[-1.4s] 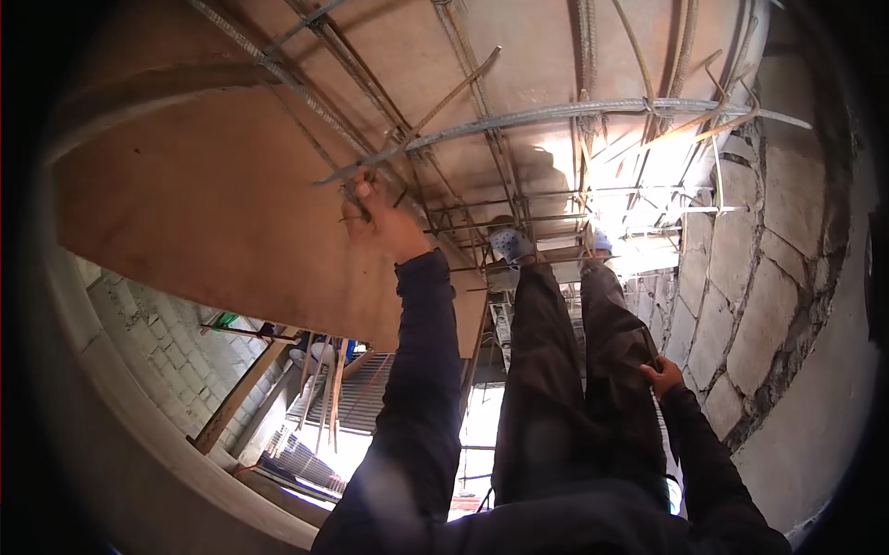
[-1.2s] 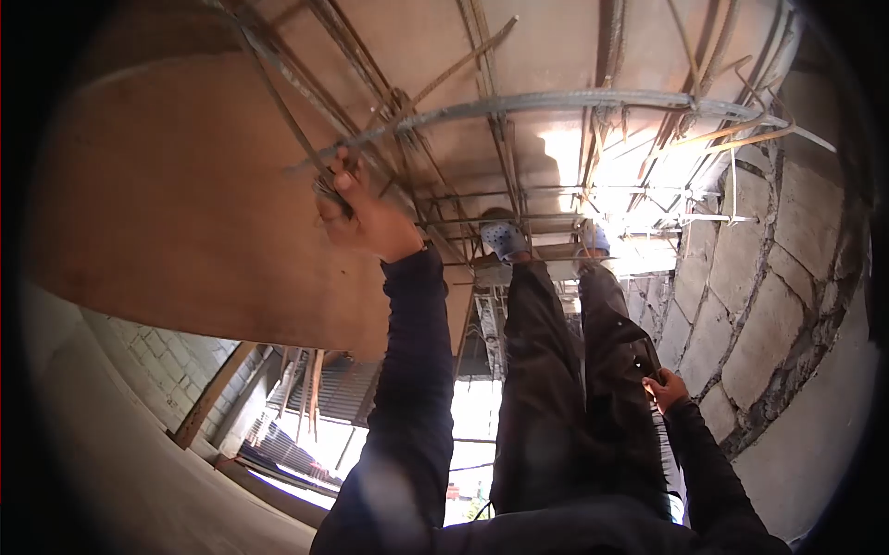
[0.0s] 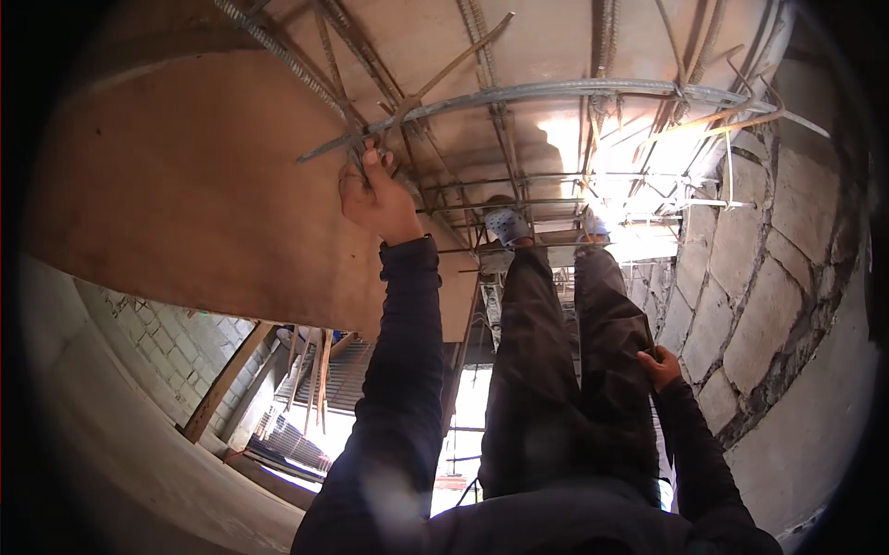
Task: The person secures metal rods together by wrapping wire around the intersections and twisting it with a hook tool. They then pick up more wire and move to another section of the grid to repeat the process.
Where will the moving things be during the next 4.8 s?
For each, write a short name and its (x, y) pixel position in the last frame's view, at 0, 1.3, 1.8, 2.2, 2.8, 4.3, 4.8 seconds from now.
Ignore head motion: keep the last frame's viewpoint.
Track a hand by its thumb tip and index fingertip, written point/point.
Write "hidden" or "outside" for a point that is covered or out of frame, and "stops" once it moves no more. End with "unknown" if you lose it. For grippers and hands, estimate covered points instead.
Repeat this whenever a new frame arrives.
bundle of tie wires: (358, 166) (355, 146) (356, 139) (359, 138) (358, 131) (361, 180) (301, 151)
U-shaped bent rusty rod: (350, 128) (368, 130) (375, 127) (377, 122) (370, 123) (363, 168) (316, 161)
left hand: (366, 149)/(372, 142) (375, 131)/(372, 129) (381, 118)/(379, 131) (388, 119)/(382, 133) (377, 113)/(381, 127) (371, 164)/(374, 163) (315, 139)/(332, 146)

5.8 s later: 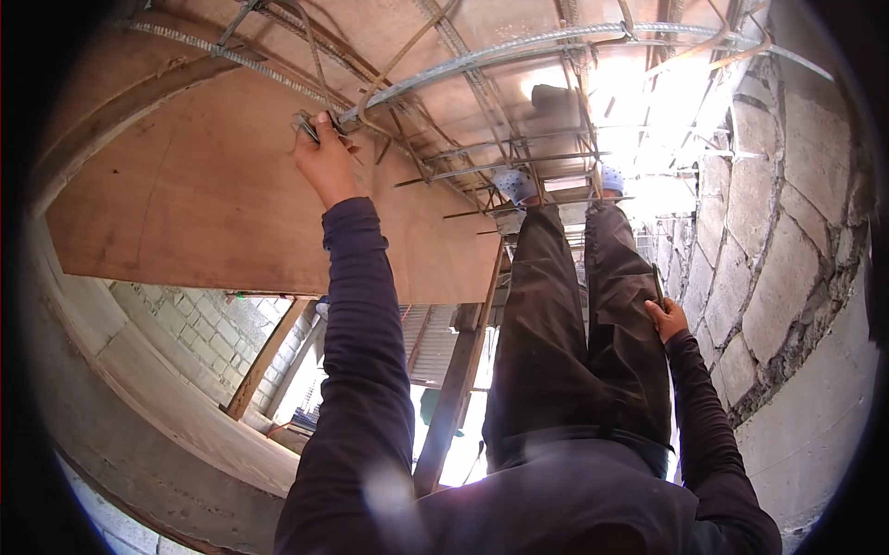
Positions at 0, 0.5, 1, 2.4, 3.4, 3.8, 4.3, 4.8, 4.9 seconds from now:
metal hook tool: (660, 294) (671, 284) (638, 277) (641, 291) (658, 285) (638, 223) (623, 230) (635, 219) (636, 210)
bundle of tie wires: (307, 126) (302, 168) (586, 304) (342, 119) (422, 86) (559, 239) (572, 275) stops
U-shaped bent rusty rod: (339, 122) (369, 103) (369, 103) (363, 102) (335, 122) stops
left hand: (324, 113)/(334, 118) (285, 164)/(309, 166) (593, 318)/(600, 317) (356, 108)/(341, 115) (432, 66)/(429, 79) (554, 249)/(582, 261) (578, 277)/(586, 275) (578, 271)/(586, 271) (568, 267)/(581, 265)
right hand: (648, 302)/(651, 311) (657, 293)/(660, 303) (606, 308)/(606, 303) (620, 323)/(625, 327) (641, 310)/(631, 314) (594, 266)/(592, 250) (595, 268)/(597, 253) (602, 255)/(598, 247) (607, 245)/(604, 242)

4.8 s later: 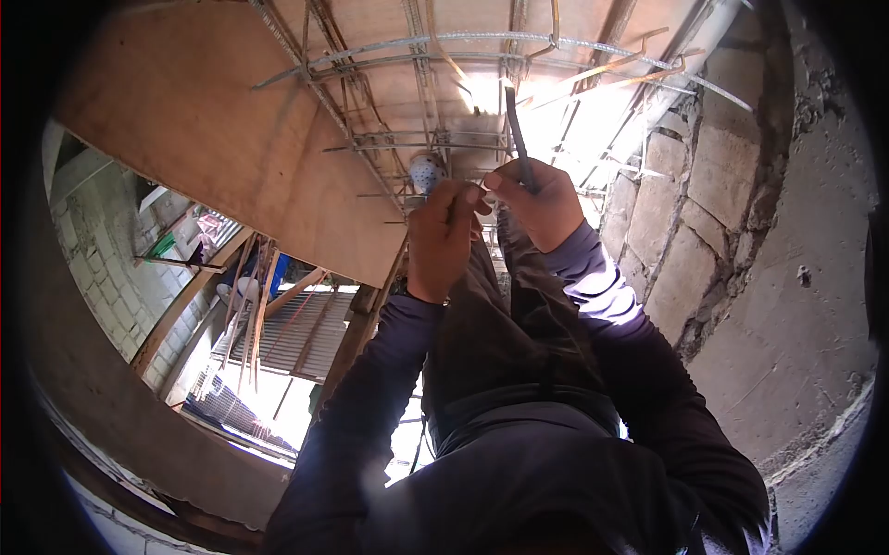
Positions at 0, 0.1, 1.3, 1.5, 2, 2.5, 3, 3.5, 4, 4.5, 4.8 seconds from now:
metal hook tool: (524, 158) (526, 155) (452, 166) (464, 154) (469, 147) (475, 128) (435, 118) (379, 53) (314, 72) (313, 65) (304, 64)
bundle of tie wires: (469, 191) (468, 192) (440, 185) (438, 180) (391, 170) (430, 171) (395, 131) (273, 132) (258, 98) (278, 92) (273, 90)
single piece of tie wire: (479, 183) (487, 181) hidden hidden hidden (445, 148) (414, 124) (349, 80) (303, 84) (297, 83) (289, 80)
left hand: (472, 190)/(479, 197) (464, 186)/(475, 191) (444, 185)/(459, 192) (434, 180)/(449, 193) (374, 159)/(390, 156) (429, 172)/(429, 179) (392, 143)/(406, 158) (278, 119)/(289, 118) (264, 88)/(277, 84) (286, 84)/(298, 84) (283, 84)/(293, 85)
right hand: (493, 179)/(491, 181) (499, 176)/(497, 180) (436, 195)/(446, 192) (438, 187)/(447, 185) (442, 169)/(454, 181) (449, 138)/(458, 155) (437, 120)/(439, 151) (350, 78)/(361, 86) (310, 85)/(324, 79) (308, 84)/(321, 82) (299, 81)/(313, 79)

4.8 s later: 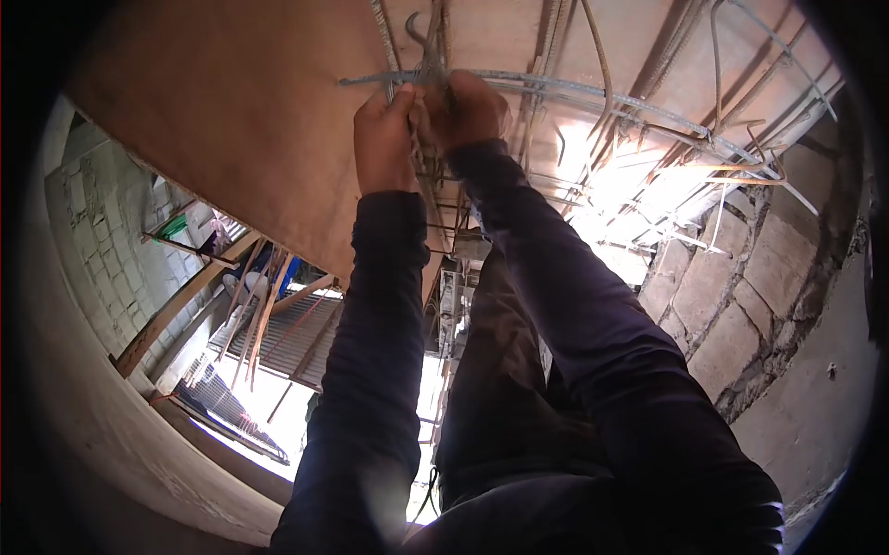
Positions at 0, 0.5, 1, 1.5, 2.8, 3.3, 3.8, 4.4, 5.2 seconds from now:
metal hook tool: (436, 69) (453, 81) (450, 76) (502, 177) (486, 146) (472, 142) (474, 142) (454, 137) (428, 174)
bundle of tie wires: (392, 93) (396, 95) hidden hidden (401, 105) (397, 112) (406, 119) (412, 114) (407, 107)
left hand: (409, 89)/(423, 96) (417, 93)/(428, 102) (414, 90)/(431, 86) (409, 92)/(427, 88) (411, 78)/(426, 86) (402, 83)/(409, 97) (409, 92)/(422, 98) (431, 110)/(439, 105) (422, 102)/(439, 110)
right hand: (426, 92)/(443, 94) (427, 91)/(448, 98) (431, 88)/(441, 92) (498, 196)/(498, 178) (500, 147)/(481, 166) (487, 143)/(493, 161) (489, 142)/(482, 155) (457, 148)/(449, 147) (428, 195)/(439, 201)

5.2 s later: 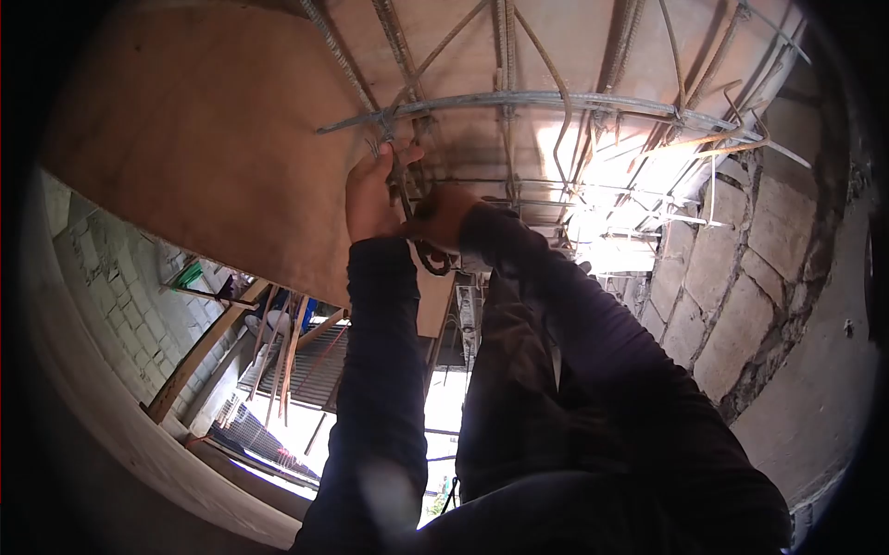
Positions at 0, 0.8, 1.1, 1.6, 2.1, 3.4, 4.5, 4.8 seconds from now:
metal hook tool: (407, 205) (416, 197) (415, 184) (407, 186) (418, 186) (414, 187) (415, 172) (416, 177)
bundle of tie wires: (375, 147) (424, 36) (456, 56) (395, 54) (379, 55) (366, 31) (420, 33) (413, 39)
U-shaped bent rusty rod: (396, 103) (445, 55) (461, 61) (396, 65) (391, 79) (377, 35) (433, 31) (429, 34)
single piece of tie wire: (385, 125) (404, 113) (412, 108) (396, 111) (409, 121) hidden hidden hidden
left hand: (387, 141)/(406, 144) (457, 37)/(425, 54) (493, 72)/(472, 76) (413, 21)/(413, 42) (405, 36)/(404, 47) (379, 23)/(387, 42) (440, 26)/(436, 51) (431, 33)/(424, 56)
right hand: (409, 225)/(422, 228) (410, 213)/(424, 225) (407, 214)/(414, 229) (401, 215)/(405, 231) (410, 214)/(415, 229) (413, 214)/(425, 232) stops

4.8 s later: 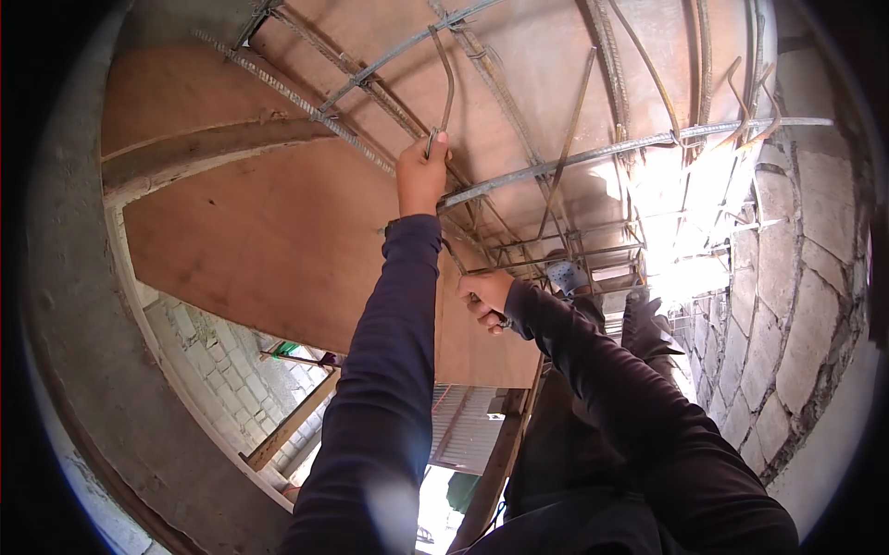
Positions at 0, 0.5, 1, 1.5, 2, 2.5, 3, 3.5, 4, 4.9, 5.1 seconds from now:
bundle of tie wires: (431, 144) (435, 147) (434, 151) (423, 152) (432, 140) (418, 145) (433, 144) (399, 138) (408, 179) (410, 166) (408, 164)
U-shaped bent rusty rod: (442, 136) (443, 136) (443, 144) (432, 143) (437, 133) (423, 135) (436, 134) (404, 133) (415, 172) (414, 162) (415, 157)
left hand: (443, 136)/(445, 156) (447, 137)/(443, 156) (449, 133)/(445, 155) (434, 137)/(438, 171) (444, 127)/(436, 136) (429, 133)/(431, 142) (438, 131)/(436, 143) (408, 127)/(414, 149) (423, 171)/(426, 183) (420, 161)/(426, 171) (421, 157)/(426, 168)
right hand: (461, 291)/(471, 301) (461, 293)/(470, 302) (458, 295)/(463, 305) (454, 299)/(464, 310) (457, 294)/(467, 305) (458, 298)/(465, 309) (461, 293)/(467, 304) (447, 298)/(452, 309) (449, 295)/(458, 307) (449, 281)/(451, 301) (451, 286)/(446, 298)

